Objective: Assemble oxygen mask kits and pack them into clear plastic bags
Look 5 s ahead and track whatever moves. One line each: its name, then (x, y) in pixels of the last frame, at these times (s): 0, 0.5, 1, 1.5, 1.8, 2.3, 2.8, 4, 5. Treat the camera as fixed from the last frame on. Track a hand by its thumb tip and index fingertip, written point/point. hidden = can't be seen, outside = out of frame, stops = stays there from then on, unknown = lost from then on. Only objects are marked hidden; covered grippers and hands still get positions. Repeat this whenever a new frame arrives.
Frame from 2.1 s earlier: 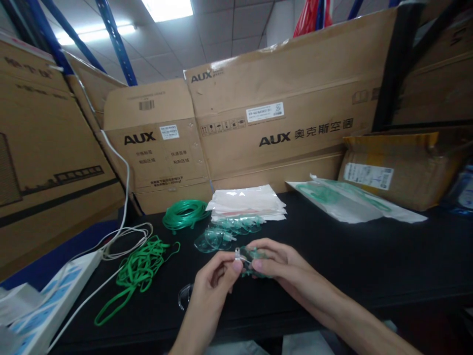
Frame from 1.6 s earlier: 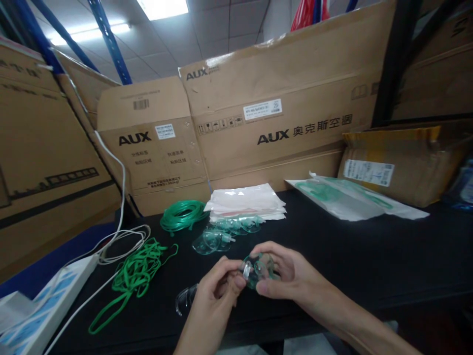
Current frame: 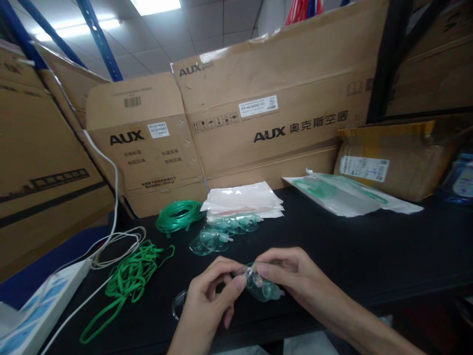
clear green oxygen mask: (263, 284) (265, 283) (266, 292) (269, 293) (266, 287) (255, 270) (253, 271) (251, 277) (248, 282)
metal nose clip: (250, 271) (253, 274) (253, 281) (257, 279) (254, 281) (243, 275) (244, 272) (255, 278) (252, 279)
left hand: (246, 278)/(247, 276) (247, 278)/(251, 280) (248, 283)/(250, 291) (251, 284)/(253, 296) (251, 286)/(252, 299) (242, 271)/(244, 280) (247, 276)/(247, 289) (245, 296)/(252, 290) (238, 295)/(252, 295)
right hand: (254, 269)/(248, 272) (255, 271)/(252, 276) (256, 279)/(257, 289) (259, 275)/(257, 285) (257, 261)/(252, 268) (250, 294)/(246, 262) (250, 290)/(242, 262) (252, 294)/(245, 264) (252, 312)/(243, 268)

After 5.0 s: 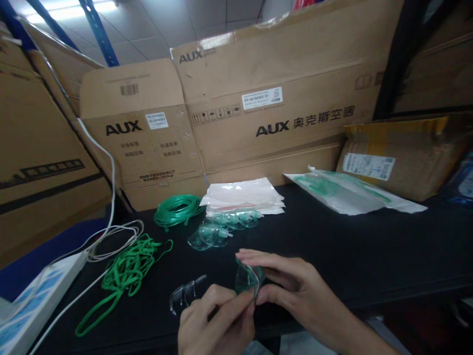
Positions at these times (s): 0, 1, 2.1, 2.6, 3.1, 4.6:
clear green oxygen mask: (248, 279) (250, 312) (246, 301) (245, 299) (246, 295) (249, 303)
metal nose clip: (253, 276) (252, 292) (248, 284) (245, 279) (246, 277) (248, 283)
left hand: (238, 292)/(253, 293) (239, 288)/(240, 290) (239, 283)/(239, 281) (234, 285)/(242, 283) (237, 286)/(246, 278) (240, 286)/(248, 285)
right hand: (253, 311)/(245, 265) (260, 343)/(250, 298) (254, 312)/(244, 289) (259, 307)/(239, 278) (261, 291)/(238, 276) (261, 304)/(247, 292)

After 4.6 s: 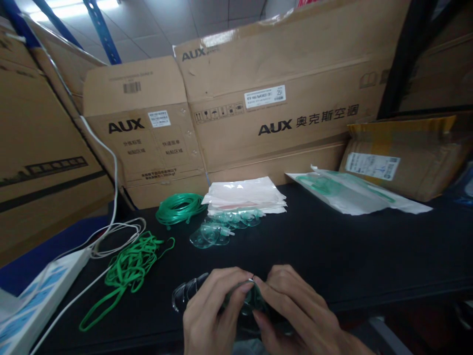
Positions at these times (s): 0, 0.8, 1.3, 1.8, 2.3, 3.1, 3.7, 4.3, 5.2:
clear green oxygen mask: (251, 301) (253, 295) (252, 307) (245, 296) (242, 287) (242, 287) (265, 254) (290, 248) (278, 253)
green elastic strap: hidden hidden hidden hidden hidden (114, 255) (164, 182) (270, 245) (261, 251)
left hand: (242, 285)/(251, 283) (246, 282)/(254, 280) (246, 285)/(256, 283) (239, 283)/(247, 274) (145, 248)/(139, 247) (82, 233)/(88, 246) (144, 127)/(151, 142) (253, 238)/(255, 240) (258, 238)/(263, 234)
right hand: (264, 303)/(250, 290) (268, 286)/(255, 292) (269, 292)/(252, 290) unknown

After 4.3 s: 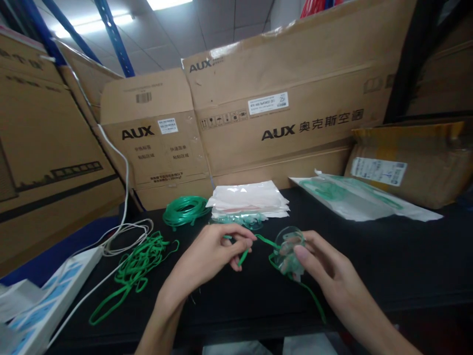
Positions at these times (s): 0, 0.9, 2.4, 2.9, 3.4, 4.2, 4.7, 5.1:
clear green oxygen mask: (289, 251) (278, 256) (283, 260) (283, 260) (279, 258) (271, 261) (271, 266) (276, 263)
green elastic strap: (271, 248) (262, 254) (266, 264) (267, 263) (267, 258) (257, 258) (261, 257) (264, 256)
left hand: (254, 241)/(256, 243) (258, 241)/(264, 237) (267, 253)/(270, 258) (267, 254)/(266, 258) (270, 258)/(271, 249) (273, 268)/(272, 250) (272, 267)/(269, 253) (266, 264)/(269, 252)
right hand: (292, 243)/(288, 252) (274, 255)/(271, 252) (273, 254)/(280, 249) (272, 253)/(281, 249) (273, 253)/(275, 249) (283, 258)/(276, 251) (278, 253)/(270, 264) (288, 255)/(282, 264)

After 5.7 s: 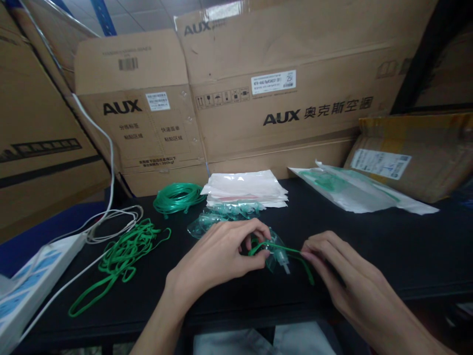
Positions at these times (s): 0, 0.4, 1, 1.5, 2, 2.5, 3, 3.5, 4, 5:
clear green oxygen mask: (276, 252) (275, 252) (276, 239) (282, 236) (287, 231) (281, 241) (278, 243) (273, 258) (274, 271) (279, 272)
green elastic strap: (277, 248) (281, 248) (268, 243) (267, 237) (266, 251) (256, 265) (257, 266) (254, 269) (251, 274) (264, 254)
left hand: (265, 256)/(268, 244) (265, 254)/(268, 242) (276, 252)/(280, 234) (301, 304)/(297, 296) (243, 262)/(229, 264) (253, 238)/(252, 236) (256, 240)/(258, 241) (256, 240)/(266, 240) (264, 248)/(272, 250) (275, 261)/(275, 249)
right hand: (308, 255)/(300, 260) (318, 256)/(312, 260) (274, 233)/(270, 216) (278, 232)/(273, 218) (290, 233)/(278, 220) (285, 249)/(272, 232) (283, 250)/(271, 234) (272, 264)/(265, 257) (269, 256)/(267, 251) (279, 248)/(280, 258)

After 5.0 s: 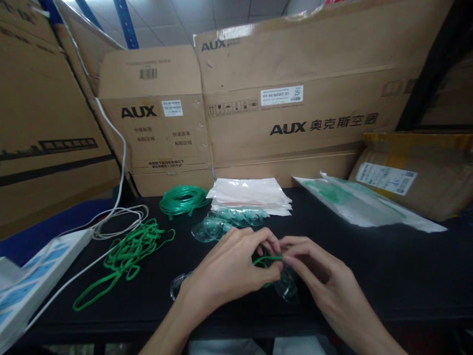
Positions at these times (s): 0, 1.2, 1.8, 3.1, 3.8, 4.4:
clear green oxygen mask: (283, 280) (257, 257) (288, 247) stops
green elastic strap: (268, 260) (263, 249) (270, 250) (252, 250) stops
coiled green oxygen tube: hidden hidden hidden (189, 195) (184, 184) (174, 151)
left hand: (279, 269)/(279, 257) (253, 254)/(261, 245) (266, 264)/(271, 234) (185, 205)/(186, 198) (184, 182)/(180, 185) (166, 148)/(166, 152)
right hand: (284, 255)/(284, 266) (299, 246)/(297, 255) (288, 249)/(284, 242) (289, 247)/(282, 233) (287, 249)/(276, 236) (291, 247)/(283, 238)

